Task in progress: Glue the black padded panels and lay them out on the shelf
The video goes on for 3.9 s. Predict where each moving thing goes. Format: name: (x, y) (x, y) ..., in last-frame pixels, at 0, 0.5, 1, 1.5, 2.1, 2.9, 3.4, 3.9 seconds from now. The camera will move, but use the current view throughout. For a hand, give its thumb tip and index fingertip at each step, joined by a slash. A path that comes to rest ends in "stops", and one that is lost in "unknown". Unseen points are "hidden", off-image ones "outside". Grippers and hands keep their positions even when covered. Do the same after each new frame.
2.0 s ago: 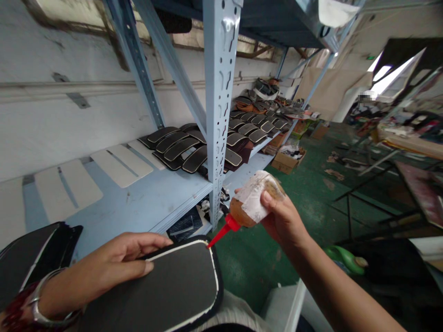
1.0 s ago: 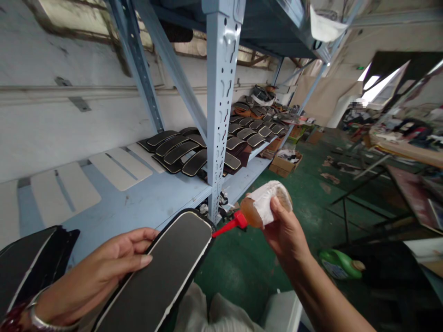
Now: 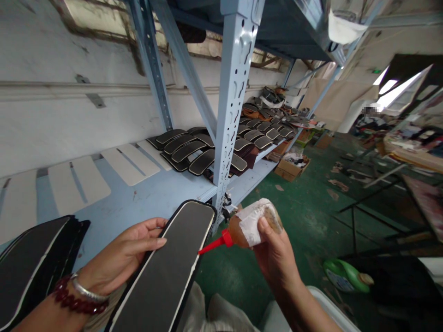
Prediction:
glue bottle with red nozzle: (251, 226) (241, 241) (239, 251) (262, 229) (263, 236) (234, 242) (209, 247) (210, 246)
black padded panel with white edging: (168, 267) (166, 268) (169, 250) (176, 236) (182, 229) (184, 218) (185, 212) (191, 216)
left hand: (172, 240)/(172, 226) (172, 234)/(172, 222) (167, 225)/(166, 216) (160, 228)/(162, 220) (161, 232)/(163, 216) unknown
right hand: (261, 218)/(257, 209) (252, 235)/(247, 217) (252, 249)/(249, 223) (273, 228)/(274, 208) (275, 235)/(275, 214) (243, 233)/(236, 226) (223, 236)/(211, 225) (224, 232)/(213, 223)

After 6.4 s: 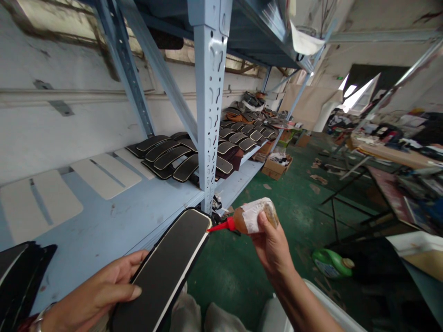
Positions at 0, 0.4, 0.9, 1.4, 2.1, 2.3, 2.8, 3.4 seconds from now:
glue bottle with red nozzle: (252, 217) (246, 228) (237, 248) (231, 267) (231, 223) (229, 219) (235, 218) (223, 238)
black padded panel with white edging: (165, 268) (165, 272) (167, 274) (165, 266) (181, 265) (187, 267) (182, 264) (183, 251)
left hand: (143, 291)/(166, 258) (151, 289)/(173, 257) (155, 283)/(171, 258) (156, 274)/(164, 256) (178, 276)/(182, 254) (183, 279)/(187, 253) (175, 277)/(182, 250) (177, 265)/(181, 245)
right hand: (260, 212)/(258, 205) (255, 224)/(253, 213) (247, 243)/(245, 225) (242, 271)/(241, 235) (237, 218)/(239, 210) (234, 218)/(242, 205) (240, 225)/(249, 204) (233, 224)/(230, 219)

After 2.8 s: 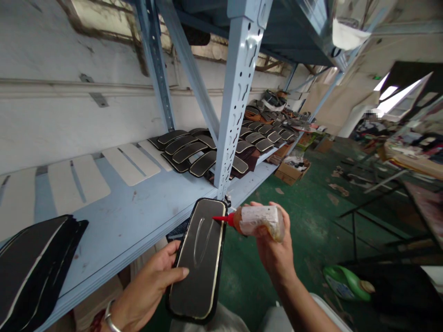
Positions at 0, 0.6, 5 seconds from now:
glue bottle with red nozzle: (255, 220) (240, 239) (264, 243)
black padded panel with white edging: (199, 257) (199, 244) (203, 190)
black padded panel with white edging: (26, 262) (26, 262) outside
left hand: (192, 269)/(198, 243) (194, 257)/(197, 238) (11, 254)/outside
right hand: (262, 228)/(271, 207) (252, 226)/(247, 220) (266, 237)/(266, 232)

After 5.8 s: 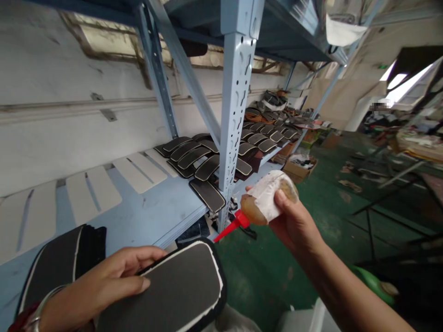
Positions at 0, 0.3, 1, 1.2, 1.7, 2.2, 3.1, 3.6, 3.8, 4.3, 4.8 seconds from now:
glue bottle with red nozzle: (265, 199) (263, 204) (262, 207) (264, 212) (266, 219) (267, 208) (268, 217) (260, 235) (258, 243) (259, 256) (282, 233)
black padded panel with white edging: (166, 293) (175, 294) (181, 285) (179, 284) (181, 275) (182, 267) (196, 261) (188, 273) (187, 271) (183, 254) (194, 236)
left hand: (153, 280)/(169, 261) (164, 280)/(180, 256) (173, 268)/(185, 252) (169, 267)/(180, 250) unknown
right hand: (276, 191)/(265, 180) (272, 197)/(264, 183) (270, 199)/(262, 188) (273, 203)/(264, 192) (275, 210)/(264, 198) (274, 199)/(270, 197) (276, 210)/(272, 207) (268, 228)/(262, 217) (268, 238)/(261, 221) (271, 257)/(265, 227) (293, 231)/(293, 211)

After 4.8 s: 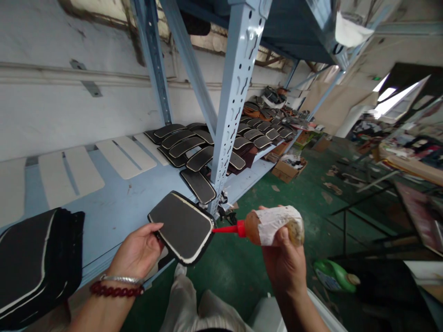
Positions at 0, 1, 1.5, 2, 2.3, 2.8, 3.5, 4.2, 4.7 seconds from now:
glue bottle with red nozzle: (271, 227) (262, 223) (224, 241) (210, 235) (227, 230) (229, 234) (270, 196) (268, 203) (257, 212)
black padded panel with white edging: (181, 226) (180, 223) (180, 207) (188, 209) (193, 210) (190, 223) (181, 244) (181, 244) (176, 250)
left hand: (165, 225)/(168, 208) (165, 225)/(165, 207) (185, 215)/(181, 202) (201, 228)/(202, 219) (160, 214)/(170, 208) (179, 228)/(191, 213) (167, 250)/(183, 230) (170, 248)/(185, 230) (166, 253)/(181, 231)
right hand: (282, 226)/(283, 206) (270, 222)/(273, 205) (236, 229)/(227, 223) (222, 223)/(214, 218) (234, 219)/(222, 212) (236, 220)/(223, 213) (279, 192)/(278, 180) (278, 197)/(277, 192) (267, 207)/(266, 203)

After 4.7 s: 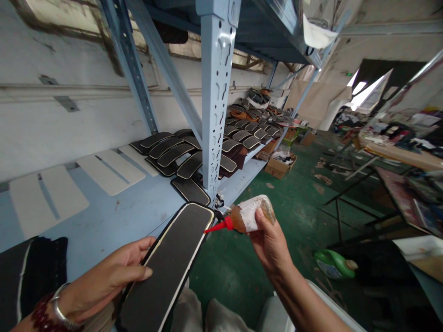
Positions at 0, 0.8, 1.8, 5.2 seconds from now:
glue bottle with red nozzle: (248, 215) (229, 247) (231, 215) hidden
black padded panel with white edging: (168, 267) (155, 277) (179, 267) (130, 148)
left hand: (157, 271)/(173, 245) (148, 275)/(162, 250) (176, 270)/(180, 250) (23, 233)/(15, 232)
right hand: (257, 209)/(257, 204) (237, 243)/(238, 222) (238, 209)/(239, 202) unknown

